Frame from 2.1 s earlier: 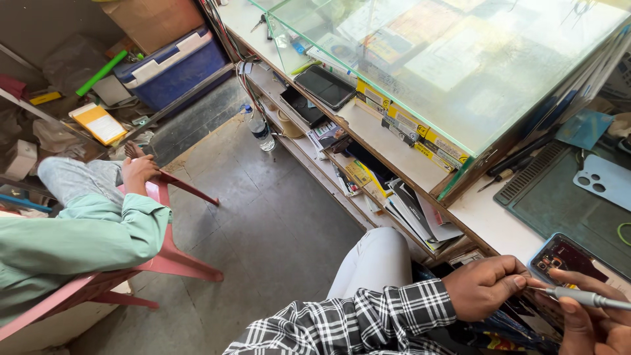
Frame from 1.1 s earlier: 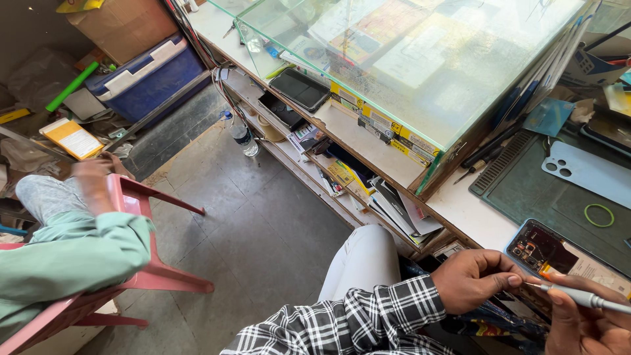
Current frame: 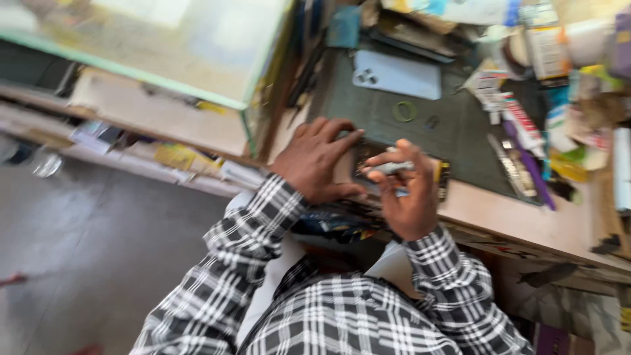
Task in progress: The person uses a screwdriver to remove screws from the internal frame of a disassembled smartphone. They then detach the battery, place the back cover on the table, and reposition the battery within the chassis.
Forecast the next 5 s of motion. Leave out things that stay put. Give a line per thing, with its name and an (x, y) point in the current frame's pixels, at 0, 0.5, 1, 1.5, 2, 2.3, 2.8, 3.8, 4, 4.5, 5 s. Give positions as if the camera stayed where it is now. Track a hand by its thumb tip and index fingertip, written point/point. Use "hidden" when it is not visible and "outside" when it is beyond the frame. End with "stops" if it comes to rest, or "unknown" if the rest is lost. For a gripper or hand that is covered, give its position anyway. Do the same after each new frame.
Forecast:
grey precision screwdriver: (391, 168) (378, 147) (374, 142) (351, 135) (363, 126) (360, 126) (368, 111) (372, 111) (383, 106) (390, 115) (390, 113)
left hand: (360, 196)/(358, 128) (361, 169)/(358, 111) (358, 163)/(354, 109) (356, 157)/(350, 101) (357, 151)/(352, 96) (355, 149)/(352, 90) (360, 140)/(357, 83) (362, 135)/(362, 77) (365, 138)/(365, 82) (371, 143)/(368, 85) (376, 140)/(375, 81)
right hand: (374, 176)/(403, 140) (364, 155)/(387, 119) (362, 150)/(382, 114) (354, 147)/(354, 108) (355, 139)/(363, 97) (357, 137)/(359, 102) (359, 128)/(363, 79) (358, 126)/(370, 83) (364, 124)/(385, 75) (368, 129)/(392, 83) (374, 129)/(394, 84)

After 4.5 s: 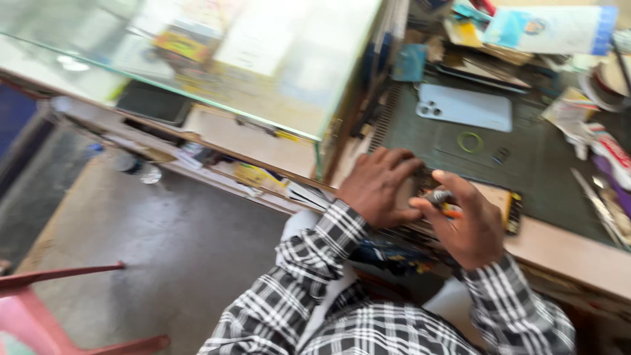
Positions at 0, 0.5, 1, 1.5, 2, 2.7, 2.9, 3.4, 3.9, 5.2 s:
grey precision screwdriver: (437, 197) (437, 196) (600, 219) outside outside outside outside outside outside outside
left hand: (420, 214)/(419, 161) (424, 213)/(425, 160) (445, 226)/(441, 165) (540, 248)/(540, 238) (565, 250)/(557, 249) (553, 237)/(552, 226) (560, 236)/(556, 223) (572, 220)/(563, 216) (579, 220)/(569, 214) (571, 222)/(565, 218)
right hand: (416, 205)/(438, 173) (422, 205)/(440, 174) (582, 214)/outside (622, 231)/outside outside outside outside outside outside (620, 238)/outside

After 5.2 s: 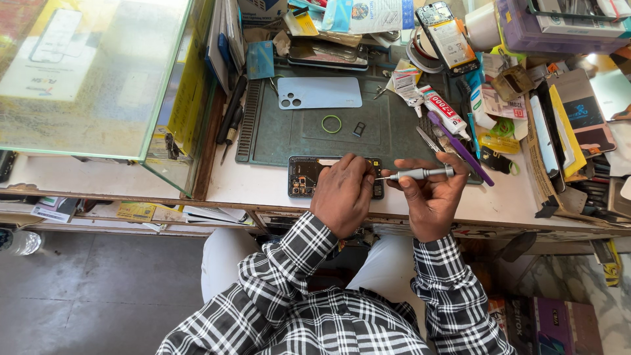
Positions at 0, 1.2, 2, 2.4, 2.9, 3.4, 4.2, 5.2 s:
grey precision screwdriver: (417, 174) (288, 131) (270, 119) (260, 126) (250, 128) (254, 130) (259, 136) (274, 143)
left hand: (370, 176)/(369, 174) (256, 182)/(243, 127) (243, 175)/(230, 123) (246, 180)/(233, 129) (245, 182)/(232, 131) (249, 184)/(235, 133) (251, 186)/(235, 136) (252, 191)/(236, 143)
right hand: (404, 178)/(436, 151) (281, 140)/(293, 100) (265, 128)/(270, 89) (253, 135)/(253, 93) (254, 138)/(241, 100) (251, 144)/(243, 101) (257, 148)/(248, 113) (270, 150)/(273, 115)

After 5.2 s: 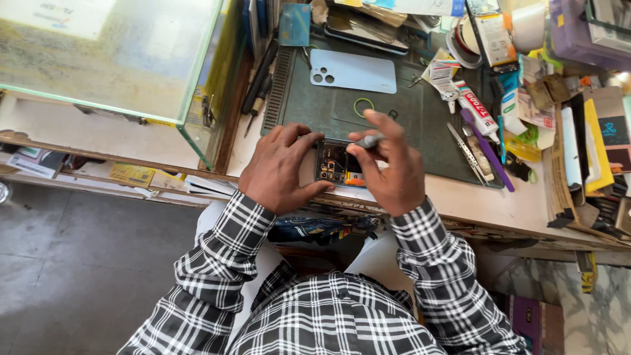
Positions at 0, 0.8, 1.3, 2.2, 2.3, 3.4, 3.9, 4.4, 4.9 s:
grey precision screwdriver: (368, 142) (480, 169) (498, 178) (460, 233) (457, 234) (442, 234) (436, 211) (351, 157) (332, 147)
left hand: (329, 188)/(317, 134) (418, 196)/(414, 197) (441, 202)/(442, 195) (404, 233)/(402, 237) (402, 234)/(400, 236) (387, 229)/(391, 238) (358, 211)/(355, 198) (331, 197)/(313, 136) (321, 185)/(305, 131)
right hand: (358, 147)/(377, 113) (470, 164)/(512, 140) (491, 173)/(533, 152) (450, 239)/(498, 201) (447, 241)/(494, 203) (429, 239)/(473, 209) (418, 217)/(465, 183) (341, 167)/(359, 130) (324, 155)/(335, 120)

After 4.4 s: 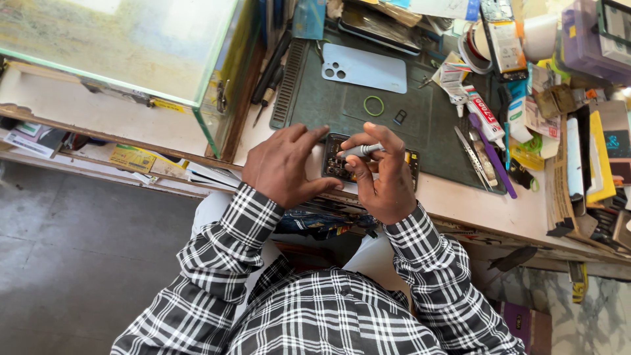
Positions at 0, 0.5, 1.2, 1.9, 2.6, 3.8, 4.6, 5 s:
grey precision screwdriver: (362, 150) (343, 138) (342, 142) (341, 142) (337, 143) (326, 150) (343, 146) (347, 145)
left hand: (338, 188)/(325, 127) (329, 176)/(317, 121) (330, 179)/(316, 124) (331, 180)/(317, 125) (330, 179)/(318, 123) (330, 175)/(321, 125) (335, 179)/(321, 127) (338, 178)/(326, 121)
right hand: (350, 159)/(372, 123) (334, 146)/(349, 112) (333, 149)/(348, 113) (331, 151)/(345, 114) (322, 153)/(330, 113) (324, 158)/(322, 129) (331, 156)/(341, 120) (338, 159)/(343, 124)

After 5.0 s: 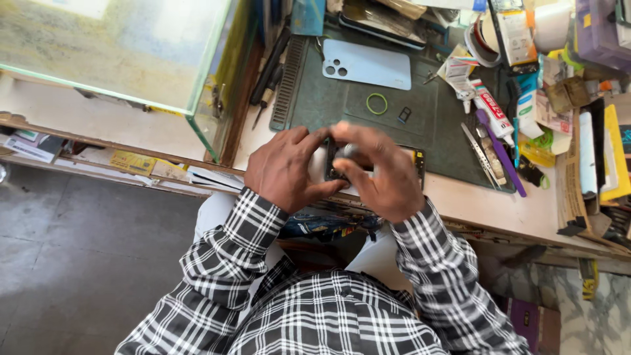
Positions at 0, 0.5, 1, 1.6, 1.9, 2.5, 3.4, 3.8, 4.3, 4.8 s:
grey precision screwdriver: (348, 151) (348, 158) (478, 166) (507, 182) (512, 183) (522, 192) (517, 225) (514, 228) (508, 233) (507, 234)
left hand: (340, 184)/(326, 125) (337, 188)/(327, 134) (347, 195)/(334, 135) (445, 208)/(436, 204) (454, 200)/(445, 199) (457, 204)/(457, 195) (446, 209)/(445, 217) (440, 211)/(442, 217) (435, 216)/(438, 225) (435, 217)/(437, 222)
right hand: (339, 166)/(343, 130) (335, 168)/(346, 131) (457, 164)/(517, 146) (494, 178)/(546, 157) (499, 179)/(552, 159) (507, 189)/(559, 171) (495, 226)/(561, 196) (497, 229)/(556, 201) (492, 235)/(551, 203) (492, 234)/(550, 207)

